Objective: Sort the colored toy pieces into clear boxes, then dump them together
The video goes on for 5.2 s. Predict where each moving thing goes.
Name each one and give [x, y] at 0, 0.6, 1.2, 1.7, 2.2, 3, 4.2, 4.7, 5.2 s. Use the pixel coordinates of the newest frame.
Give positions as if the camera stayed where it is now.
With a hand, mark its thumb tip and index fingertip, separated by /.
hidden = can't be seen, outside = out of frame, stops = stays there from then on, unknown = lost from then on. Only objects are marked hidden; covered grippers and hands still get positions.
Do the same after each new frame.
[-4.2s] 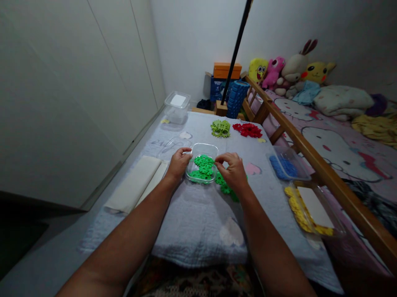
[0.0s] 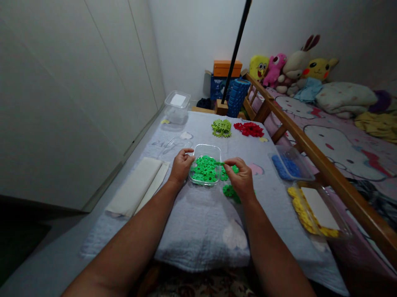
green snowflake toy piece: hidden hidden [226, 171] [226, 170] [222, 161] hidden hidden hidden hidden
green snowflake toy piece: hidden hidden hidden hidden hidden hidden [226, 170] [213, 168] hidden
right hand: [225, 165]/[223, 167] [220, 164]/[217, 163] [226, 171]/[226, 168] [229, 169]/[229, 169] [228, 163]/[229, 166] [218, 163]/[217, 160] [229, 168]/[230, 169] [218, 167]/[217, 169] [213, 169]/[210, 168]

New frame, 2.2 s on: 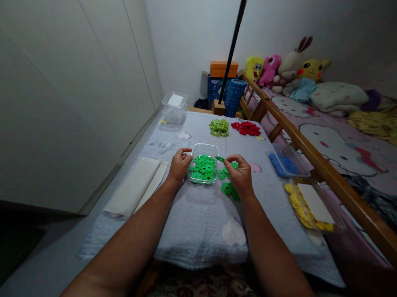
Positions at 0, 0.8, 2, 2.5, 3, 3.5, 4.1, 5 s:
green snowflake toy piece: hidden hidden [224, 168] [211, 166] hidden hidden hidden hidden
green snowflake toy piece: hidden hidden hidden hidden hidden hidden [228, 172] [209, 164]
right hand: [226, 161]/[226, 163] [216, 161]/[215, 159] [227, 166]/[227, 167] [216, 165]/[215, 167] [211, 167]/[208, 167] [232, 167]/[230, 164] [229, 172]/[229, 170] [213, 163]/[212, 164]

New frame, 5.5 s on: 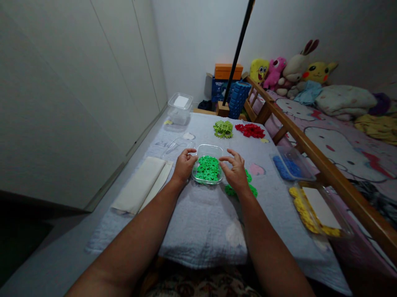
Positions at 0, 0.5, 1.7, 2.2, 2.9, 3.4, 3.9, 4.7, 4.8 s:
pile of green toy pieces: [242, 185] [242, 185] [238, 181] [234, 170] [239, 171] stops
green snowflake toy piece: hidden hidden hidden hidden [227, 168] [227, 158] [212, 163] hidden hidden
right hand: [221, 163]/[218, 161] [245, 165]/[245, 161] [224, 189]/[232, 171] [225, 169]/[230, 158] [228, 168]/[225, 166] [231, 157]/[228, 159] [216, 163]/[212, 164] [239, 163]/[237, 159] [237, 166]/[236, 161]

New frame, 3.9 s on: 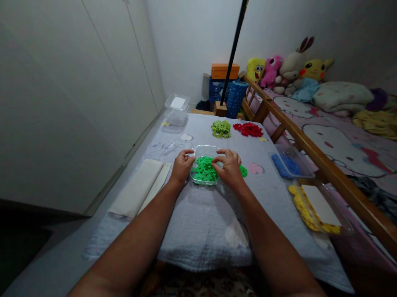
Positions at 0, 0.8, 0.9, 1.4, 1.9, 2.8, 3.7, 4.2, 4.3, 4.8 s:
green snowflake toy piece: hidden hidden hidden hidden [238, 171] [219, 164] hidden hidden hidden hidden
right hand: [214, 163]/[210, 165] [238, 162]/[236, 158] [236, 165]/[234, 161] [232, 175]/[234, 167] [234, 174]/[235, 170] [224, 165]/[224, 166] [238, 159]/[235, 157] [240, 175]/[242, 167] [238, 176]/[241, 167] [237, 172]/[237, 167]

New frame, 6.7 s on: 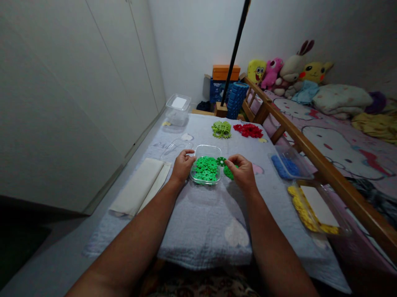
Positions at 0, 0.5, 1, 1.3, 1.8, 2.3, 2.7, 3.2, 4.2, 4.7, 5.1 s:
green snowflake toy piece: hidden hidden hidden [235, 171] [232, 171] [218, 164] hidden hidden hidden hidden hidden
right hand: [225, 161]/[228, 164] [220, 160]/[219, 157] [229, 171]/[230, 164] [232, 174]/[233, 169] [233, 170]/[236, 172] [221, 164]/[224, 167] [212, 165]/[212, 166] [230, 161]/[227, 158] [231, 173]/[231, 170] [232, 174]/[233, 171] [234, 163]/[237, 164]

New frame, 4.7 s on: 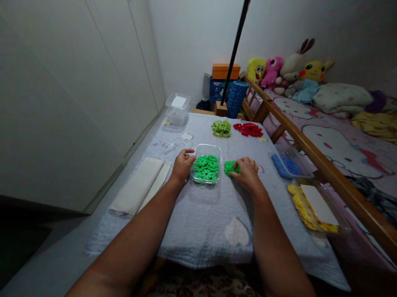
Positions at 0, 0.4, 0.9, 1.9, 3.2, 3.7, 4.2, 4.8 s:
green snowflake toy piece: [234, 169] [231, 162] [210, 166] hidden hidden hidden hidden hidden
green snowflake toy piece: hidden hidden hidden [232, 168] [206, 158] hidden hidden hidden
right hand: [232, 173]/[233, 170] [234, 162]/[237, 163] [213, 166]/[212, 166] [230, 172]/[229, 166] [211, 156]/[209, 157] [215, 152]/[212, 151] [236, 168]/[235, 164] [235, 167]/[233, 167]

